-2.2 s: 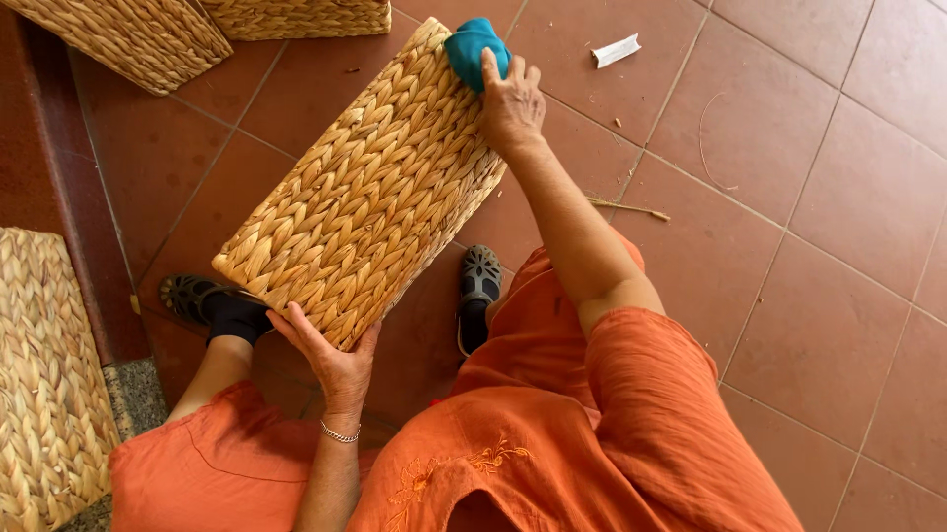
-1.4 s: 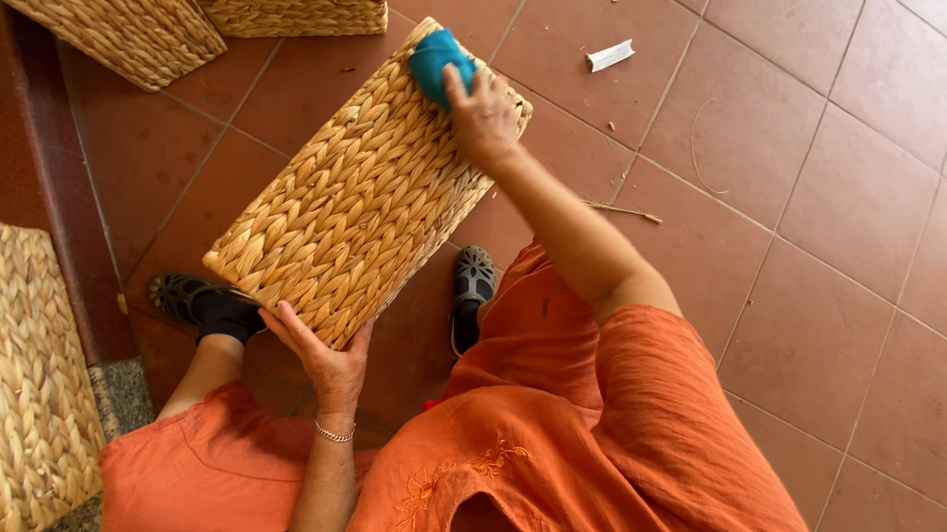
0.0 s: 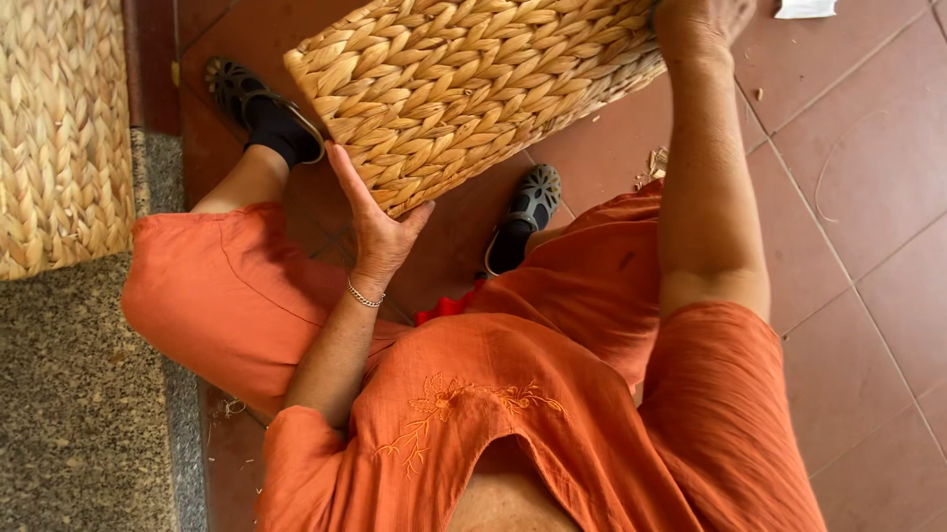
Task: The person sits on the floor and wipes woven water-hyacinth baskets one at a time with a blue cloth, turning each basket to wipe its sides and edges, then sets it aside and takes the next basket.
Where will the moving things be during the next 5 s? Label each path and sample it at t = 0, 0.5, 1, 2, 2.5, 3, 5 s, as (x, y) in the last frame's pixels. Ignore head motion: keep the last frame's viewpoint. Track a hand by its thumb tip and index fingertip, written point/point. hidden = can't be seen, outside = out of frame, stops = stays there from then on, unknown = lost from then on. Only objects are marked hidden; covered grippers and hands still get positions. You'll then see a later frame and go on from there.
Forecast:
blue cloth: hidden (475, 59) (796, 88) (714, 7) outside outside hidden
woven water-hyacinth basket: (473, 81) (440, 97) (532, 57) outside stops
left hand: (432, 198)/(333, 143) (342, 185)/(323, 156) (456, 136)/(434, 107) unknown

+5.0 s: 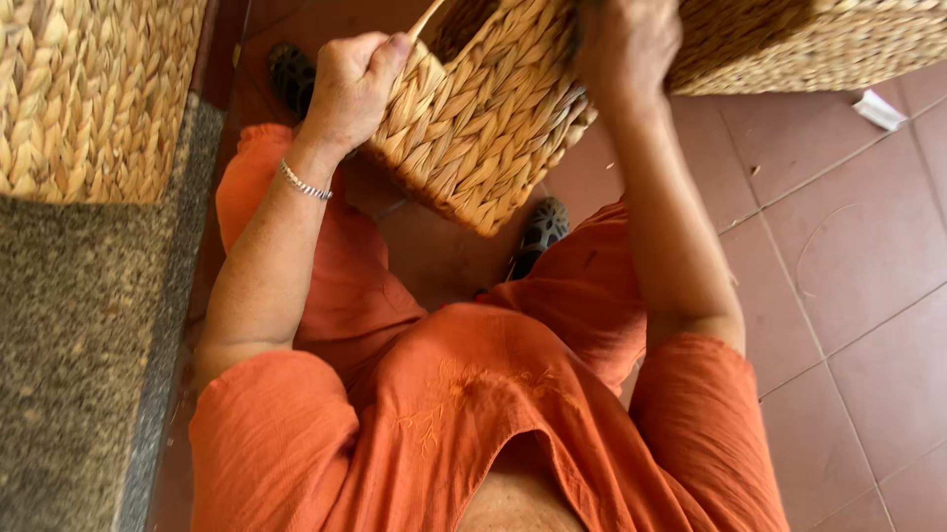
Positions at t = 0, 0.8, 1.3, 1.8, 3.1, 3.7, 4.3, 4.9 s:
blue cloth: hidden (429, 91) outside outside outside outside outside outside
woven water-hyacinth basket: (481, 111) (495, 74) (515, 55) (530, 45) (500, 39) (482, 44) (505, 48) (506, 12)
left hand: (403, 39)/(390, 78) (402, 34)/(404, 70) (429, 23)/(433, 53) (435, 51)/(437, 46) (399, 7)/(400, 52) outside/(382, 50) outside/(426, 45) outside/(430, 19)
right hand: (606, 16)/outside (478, 163)/(448, 113) (614, 30)/outside outside (567, 9)/outside outside outside outside

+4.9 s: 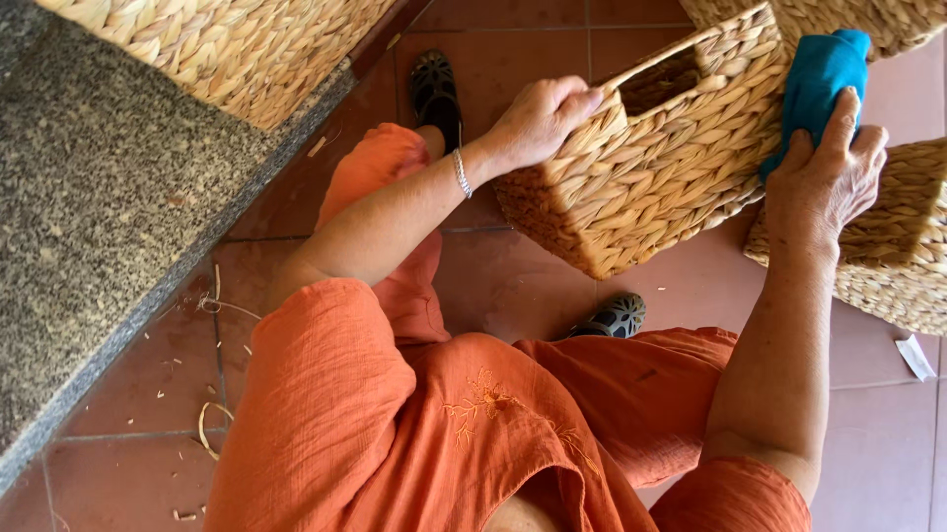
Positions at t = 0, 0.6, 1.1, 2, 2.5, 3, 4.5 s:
blue cloth: (818, 92) (793, 135) (639, 207) (538, 234) (468, 274) hidden (533, 200)
woven water-hyacinth basket: (651, 148) (621, 162) (500, 211) (599, 228) (563, 240) (539, 243) (562, 230)
left hand: (596, 93)/(583, 118) (520, 111)/(513, 130) (504, 63)/(505, 110) (478, 210)/(461, 230) (458, 210)/(443, 228) (469, 202)/(452, 228) (450, 203)/(442, 225)
right hand: (798, 139)/(843, 89) (779, 162)/(817, 116) (645, 244)/(665, 195) (593, 272)/(568, 241) (529, 291)/(501, 278) unknown

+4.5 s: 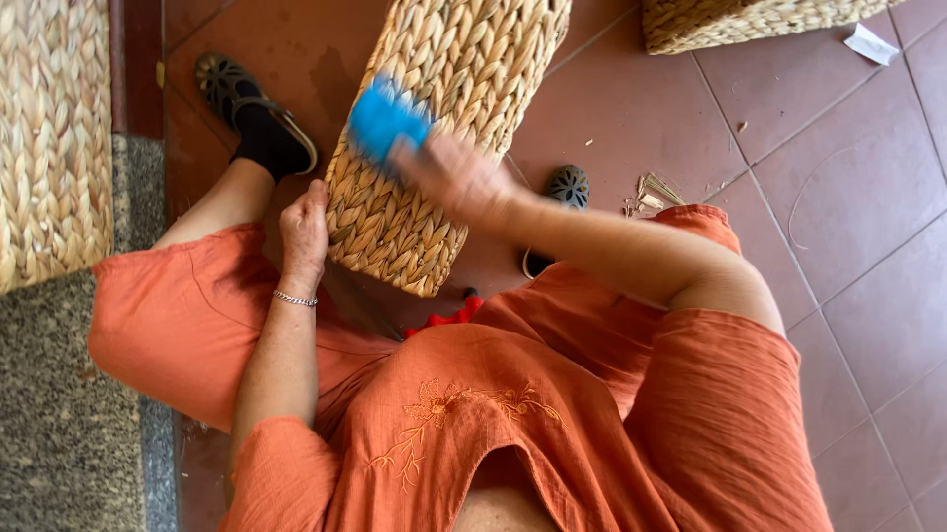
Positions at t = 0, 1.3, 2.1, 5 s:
blue cloth: (388, 127) (459, 22) (399, 112) hidden
woven water-hyacinth basket: (444, 133) (421, 141) (450, 130) (463, 114)
left hand: (319, 183)/(334, 206) (314, 186)/(326, 207) (326, 176)/(338, 199) (374, 68)/(377, 77)
right hand: (456, 171)/(415, 147) (496, 90)/(459, 26) (465, 161)/(423, 131) unknown

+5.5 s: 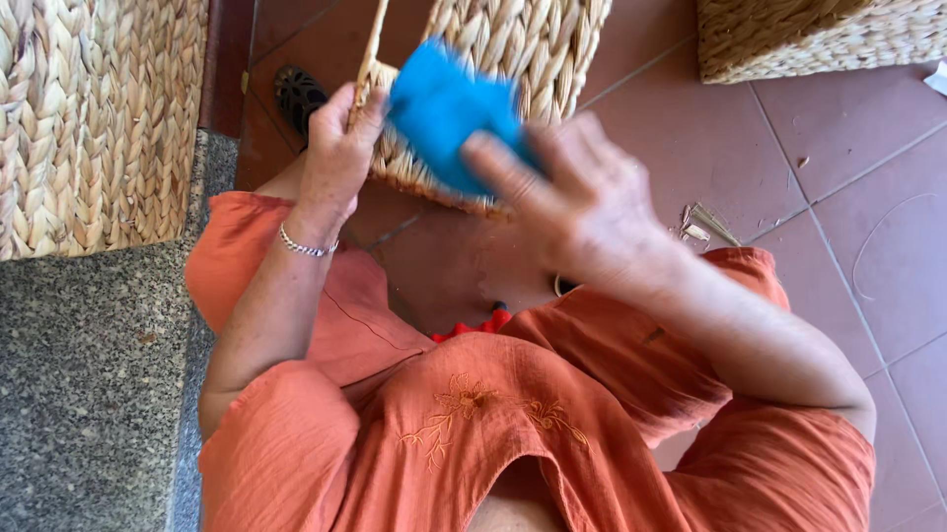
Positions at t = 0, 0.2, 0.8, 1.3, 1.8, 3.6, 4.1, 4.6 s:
blue cloth: (456, 118) (437, 103) (405, 157) (448, 35) outside (418, 30) (382, 162) (618, 42)
woven water-hyacinth basket: (496, 81) (502, 84) (493, 75) (471, 71) (462, 82) (460, 80) (462, 69) (482, 127)
left hand: (380, 89)/(395, 101) (377, 88)/(390, 124) (359, 77)/(384, 96) (352, 88)/(367, 102) (349, 82)/(353, 101) (335, 67)/(353, 102) (331, 62)/(353, 87) (356, 124)/(364, 149)
right hand: (524, 202)/(485, 159) (513, 141)/(465, 100) (479, 206)/(430, 155) (487, 127)/(463, 71) outside (483, 81)/(454, 28) (445, 191)/(421, 157) (632, 34)/(650, 2)

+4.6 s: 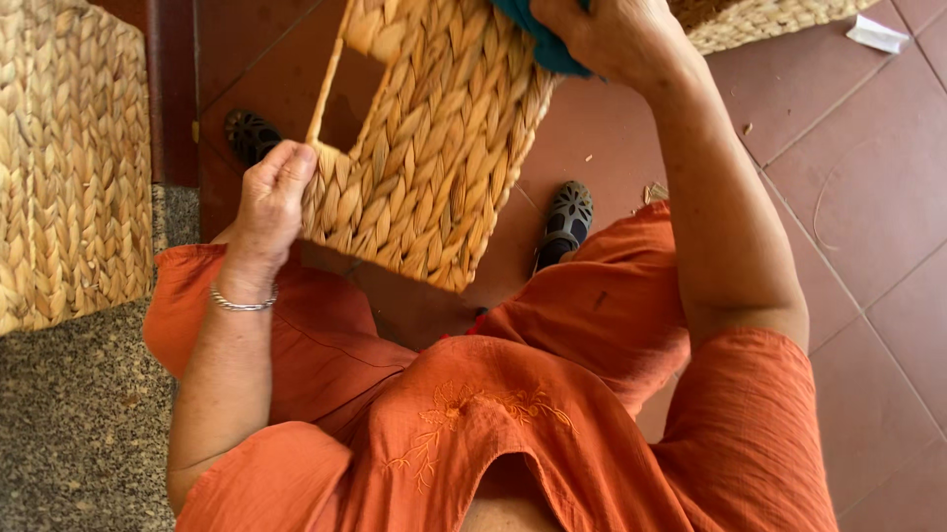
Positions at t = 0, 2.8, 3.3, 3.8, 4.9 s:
blue cloth: (545, 33) (415, 140) (384, 235) (493, 76) hidden
woven water-hyacinth basket: (429, 133) (446, 197) (465, 162) (452, 167) (400, 219)
left hand: (303, 147)/(317, 172) (350, 213)/(366, 236) (356, 203)/(372, 217) (361, 179)/(376, 197) (290, 205)/(320, 196)
right hand: (556, 23)/outside (484, 158)/(444, 140) (443, 235)/(394, 222) (521, 82)/(488, 51) unknown

